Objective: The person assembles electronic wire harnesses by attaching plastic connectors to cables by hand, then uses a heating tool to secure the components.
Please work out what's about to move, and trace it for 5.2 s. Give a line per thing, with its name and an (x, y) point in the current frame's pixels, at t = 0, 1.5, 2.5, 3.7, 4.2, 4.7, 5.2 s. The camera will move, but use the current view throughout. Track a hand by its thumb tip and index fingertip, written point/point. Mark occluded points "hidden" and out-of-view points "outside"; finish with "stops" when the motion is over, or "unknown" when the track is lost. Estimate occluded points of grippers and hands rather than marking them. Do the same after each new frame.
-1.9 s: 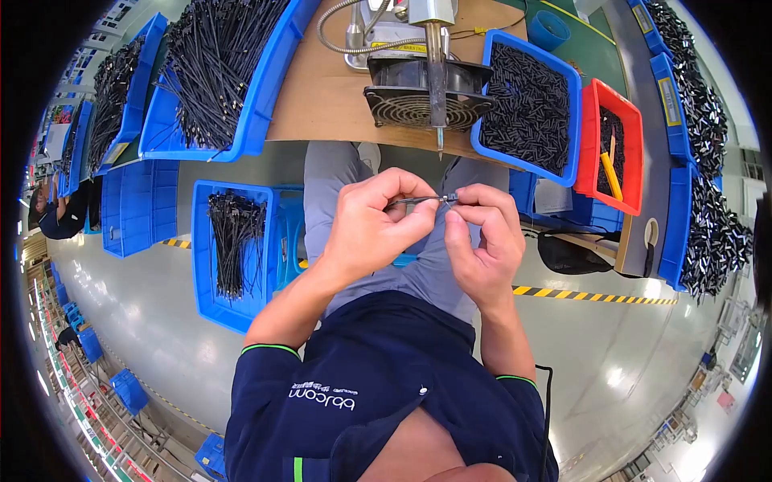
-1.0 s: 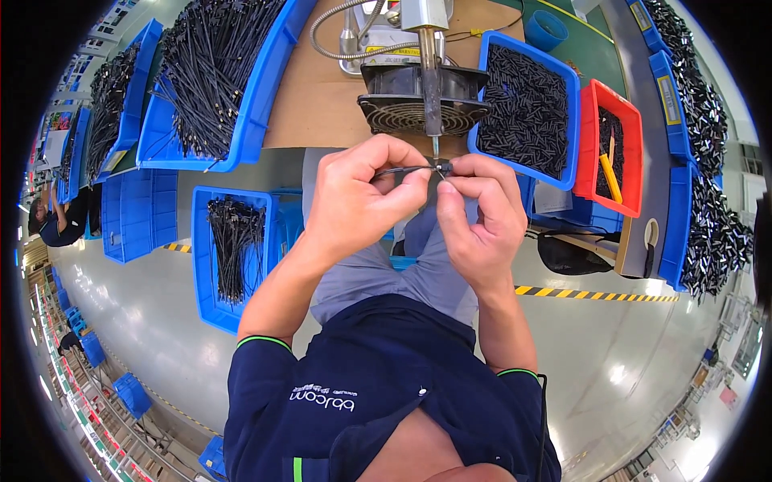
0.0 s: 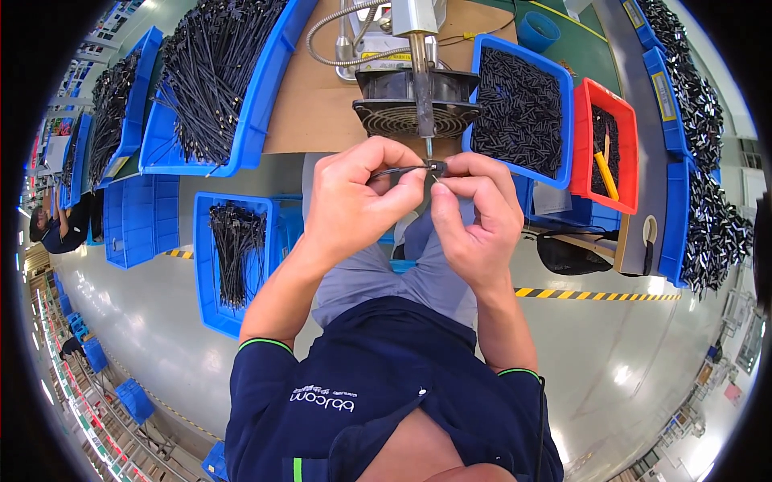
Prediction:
black cable with connector: (409, 169) (377, 219) hidden hidden hidden hidden hidden
black cable with connector: hidden hidden hidden hidden (357, 243) (417, 243) (430, 246)
short solder wire: (434, 177) hidden (424, 205) hidden (512, 121) (488, 161) (454, 215)
left hand: (413, 177)/(408, 167) (365, 230)/(362, 226) (181, 99)/(181, 98) (130, 26)/(131, 20) (331, 261)/(344, 247) (397, 252)/(398, 253) (413, 250)/(413, 252)
right hand: (435, 190)/(442, 186) (412, 223)/(411, 218) (425, 221)/(417, 219) (528, 182)/(524, 172) (517, 127)/(522, 125) (533, 153)/(532, 146) (459, 233)/(450, 219)

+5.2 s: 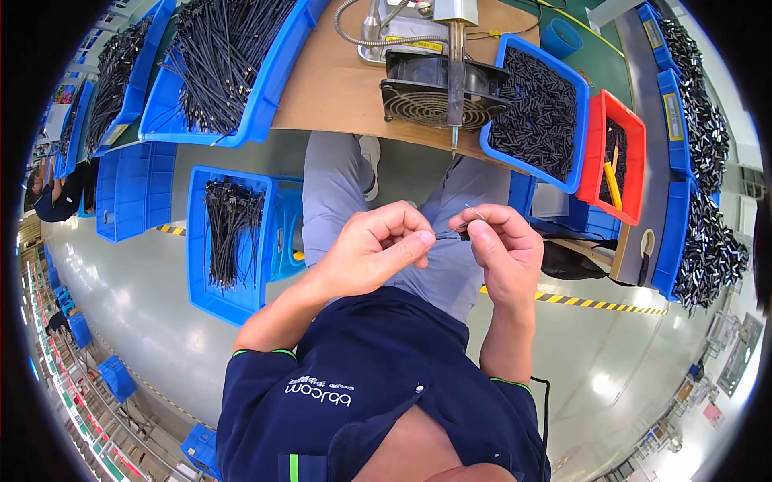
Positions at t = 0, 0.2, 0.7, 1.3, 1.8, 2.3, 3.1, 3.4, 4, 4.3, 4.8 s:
black cable with connector: (442, 237) (443, 236) (441, 234) (451, 237) (436, 230) (460, 224) (441, 218) (435, 219) (430, 198) (430, 191) (430, 174)
short solder wire: (468, 208) (473, 215) (480, 219) hidden hidden hidden (479, 221) (474, 219) (457, 207) (455, 199) (454, 183)
right hand: (472, 227)/(464, 212) (472, 233)/(465, 219) (472, 236)/(467, 218) (461, 243)/(461, 228) (617, 208)/(627, 197) (470, 239)/(477, 219) (461, 233)/(466, 215) (457, 231)/(463, 211) (455, 219)/(467, 215) (453, 210)/(465, 207) (452, 195)/(463, 193)

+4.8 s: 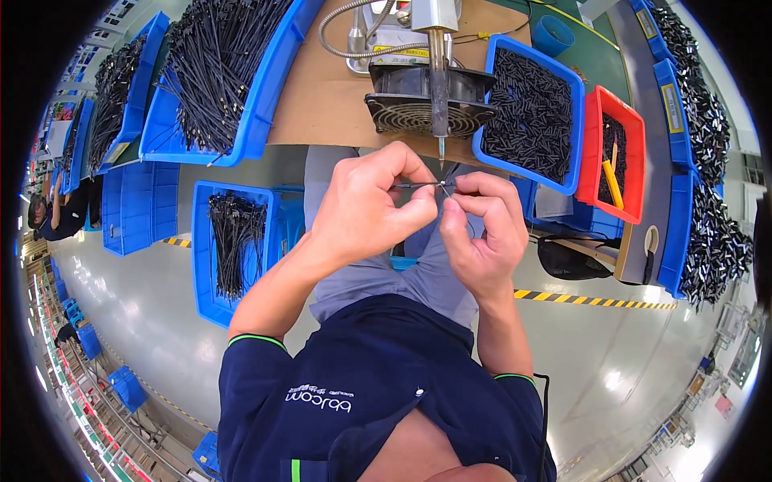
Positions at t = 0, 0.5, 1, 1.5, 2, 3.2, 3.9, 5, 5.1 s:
black cable with connector: (421, 184) (422, 170) (421, 169) (421, 168) (421, 177) hidden hidden hidden hidden
short solder wire: (446, 192) (447, 178) (445, 175) (444, 178) (443, 188) hidden hidden (421, 242) (424, 235)
left hand: (423, 197)/(413, 183) (418, 178)/(411, 170) (423, 180)/(410, 166) (424, 181)/(411, 167) (422, 191)/(412, 178) (263, 242)/(260, 237) (401, 285)/(401, 276) (204, 197)/(206, 193) (175, 145)/(176, 138)
right hand: (445, 204)/(455, 202) (446, 189)/(458, 189) (443, 188)/(455, 188) (442, 190)/(454, 190) (443, 201)/(453, 199) (457, 239)/(450, 243) (421, 265)/(421, 278) (430, 256)/(427, 260) (432, 253)/(426, 253)

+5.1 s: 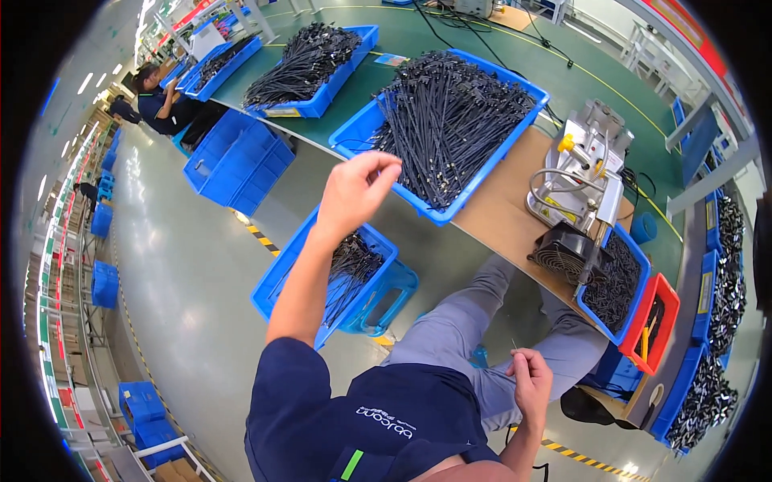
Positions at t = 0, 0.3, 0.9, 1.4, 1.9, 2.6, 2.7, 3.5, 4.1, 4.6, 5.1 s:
black cable with connector: hidden hidden hidden (521, 69) (523, 345) (546, 348) (547, 347) (546, 350) (547, 349) (549, 345) (539, 340)
short solder wire: (515, 343) (518, 345) (526, 338) (624, 317) (613, 289) (580, 334) (582, 335) hidden hidden hidden hidden
left hand: (393, 172)/(392, 167) (427, 118)/(420, 116) (446, 90)/(435, 91) (507, 113)/(512, 106) (510, 349)/(505, 348) (533, 349)/(526, 347) (535, 349)/(528, 347) (543, 354)/(538, 350) stops
right hand: (515, 358)/(510, 357) (518, 359)/(512, 358) (527, 350)/(521, 350) (610, 329)/(610, 326) (610, 302)/(613, 300) (565, 351)/(569, 341) (567, 351)/(569, 342) (552, 356)/(556, 347) (635, 363)/(643, 355) (548, 357)/(559, 342) (542, 355)/(552, 342)

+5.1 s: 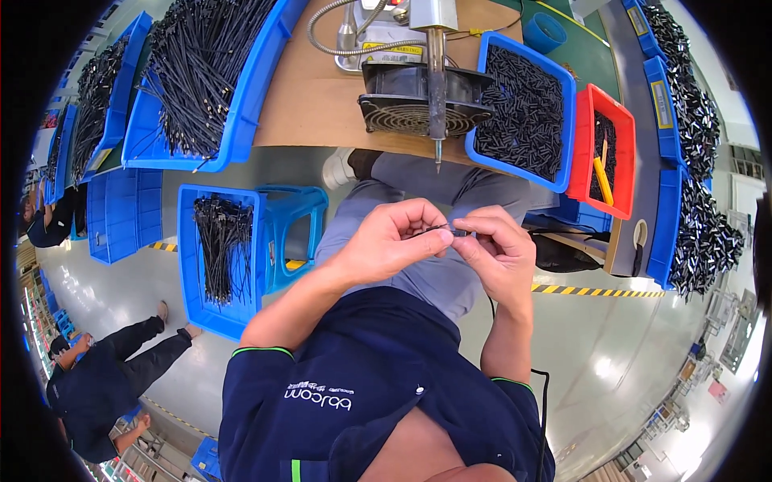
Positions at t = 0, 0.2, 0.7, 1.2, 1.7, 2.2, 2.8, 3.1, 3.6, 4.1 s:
black cable with connector: (434, 228) (431, 227) (429, 221) (430, 223) (438, 219) (396, 201) (398, 197) (403, 194) (410, 190) (413, 177)
short solder wire: hidden hidden (472, 220) (471, 223) (468, 210) (465, 197) (429, 210) (433, 205) (439, 198) (440, 186)
left hand: (442, 240)/(444, 235) (440, 239)/(439, 227) (434, 231)/(430, 218) (439, 234)/(429, 223) (436, 235)/(426, 226) (397, 214)/(387, 203) (396, 206)/(392, 197) (402, 204)/(397, 195) (415, 201)/(401, 190) (418, 188)/(406, 177)
right hand: (451, 243)/(456, 223) (452, 241)/(456, 222) (454, 234)/(458, 215) (454, 236)/(456, 216) (455, 235)/(454, 212) (471, 216)/(466, 208) (434, 224)/(445, 221) (435, 218)/(448, 217) (439, 211)/(451, 210) (442, 200)/(455, 200)

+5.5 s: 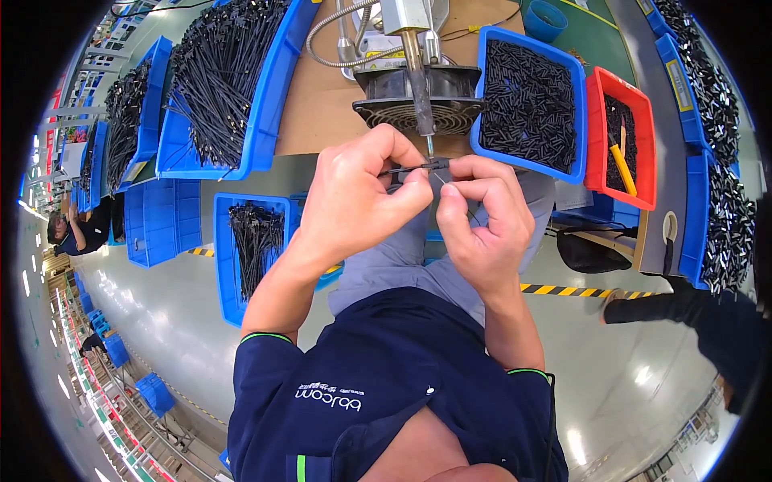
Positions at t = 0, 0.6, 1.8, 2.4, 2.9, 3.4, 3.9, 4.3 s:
black cable with connector: (413, 167) (410, 188) hidden hidden hidden hidden hidden hidden
left hand: (419, 179)/(402, 170) (413, 200)/(409, 193) (273, 240)/(271, 234) (174, 117)/(174, 107) (205, 59)/(201, 62) (212, 51)/(208, 54) (215, 22)/(206, 23) (153, 6)/(149, 10)
right hand: (445, 191)/(457, 192) (466, 206)/(472, 202) (389, 215)/(388, 225) (478, 208)/(469, 215) (503, 220)/(492, 224) (480, 223)/(470, 227) (466, 227)/(457, 233) (461, 226)/(452, 232)

